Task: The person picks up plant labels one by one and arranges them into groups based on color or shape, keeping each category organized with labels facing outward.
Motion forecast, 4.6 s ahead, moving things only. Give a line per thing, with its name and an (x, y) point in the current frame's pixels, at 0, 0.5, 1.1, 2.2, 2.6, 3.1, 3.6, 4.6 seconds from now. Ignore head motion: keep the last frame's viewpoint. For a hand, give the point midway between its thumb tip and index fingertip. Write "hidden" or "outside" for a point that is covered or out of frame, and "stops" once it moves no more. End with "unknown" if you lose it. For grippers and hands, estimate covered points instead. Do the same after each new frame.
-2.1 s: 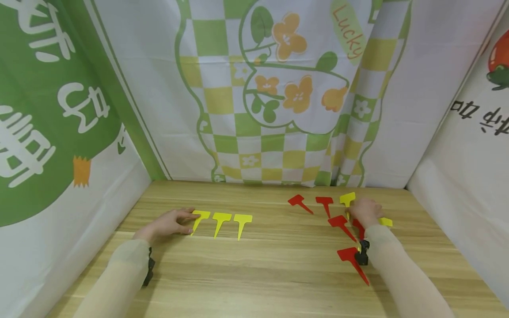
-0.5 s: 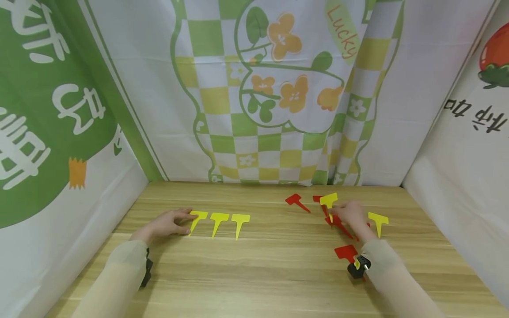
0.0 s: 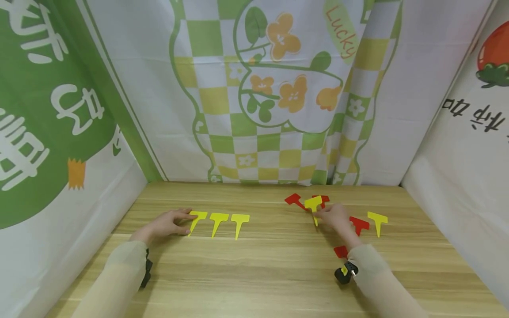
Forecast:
yellow T-shaped plant label: (313, 206) (300, 209) (284, 214) (270, 219) (268, 220) (265, 221) (265, 221) (261, 222)
right hand: (308, 215) (294, 218) (279, 222) (266, 227) (264, 227) (261, 227) (261, 228) (258, 225)

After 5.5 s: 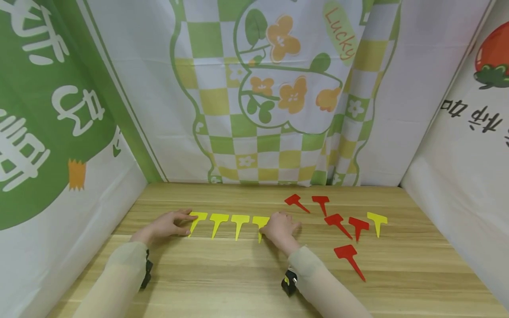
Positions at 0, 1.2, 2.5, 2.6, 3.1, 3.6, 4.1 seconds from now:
right hand: (258, 227) (269, 224) (319, 219) (324, 219) (343, 220) (361, 224) (371, 227)

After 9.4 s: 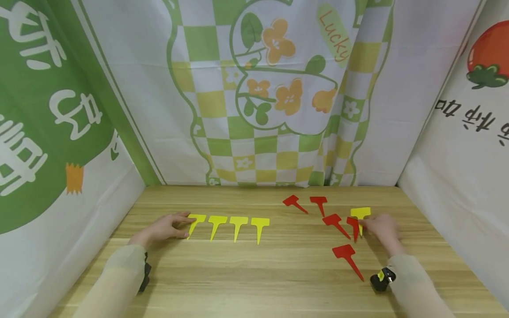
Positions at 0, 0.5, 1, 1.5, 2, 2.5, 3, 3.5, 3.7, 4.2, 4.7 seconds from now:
yellow T-shaped plant label: (360, 217) (350, 218) (336, 218) (323, 219) (310, 219) (298, 221) (292, 223) (288, 224) (287, 224) (284, 224) (281, 225)
right hand: (354, 221) (343, 223) (330, 224) (317, 226) (304, 224) (292, 226) (286, 228) (285, 231) (284, 230) (281, 230) (278, 229)

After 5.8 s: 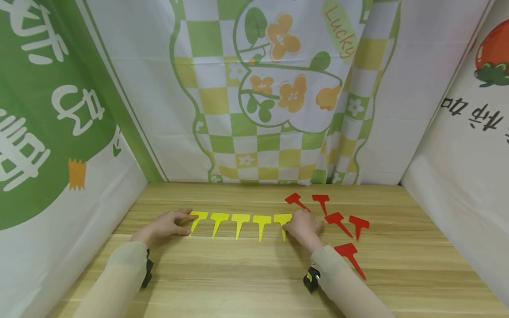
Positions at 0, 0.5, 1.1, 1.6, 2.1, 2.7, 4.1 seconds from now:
right hand: (279, 226) (280, 226) (280, 227) (284, 224) (301, 227) (329, 235) (349, 258)

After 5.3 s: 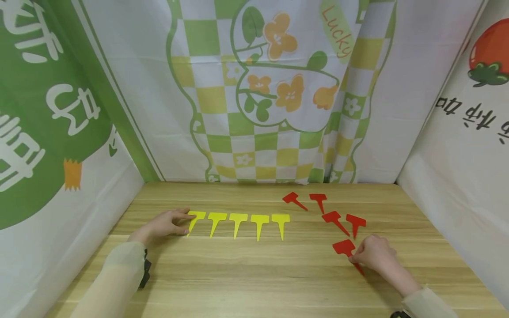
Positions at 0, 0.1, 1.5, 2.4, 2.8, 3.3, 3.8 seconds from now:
red T-shaped plant label: (348, 253) (348, 253) (348, 250) (344, 246) (333, 244) (319, 242) (297, 239)
right hand: (344, 257) (344, 257) (342, 257) (337, 252) (326, 250) (313, 247) (290, 245)

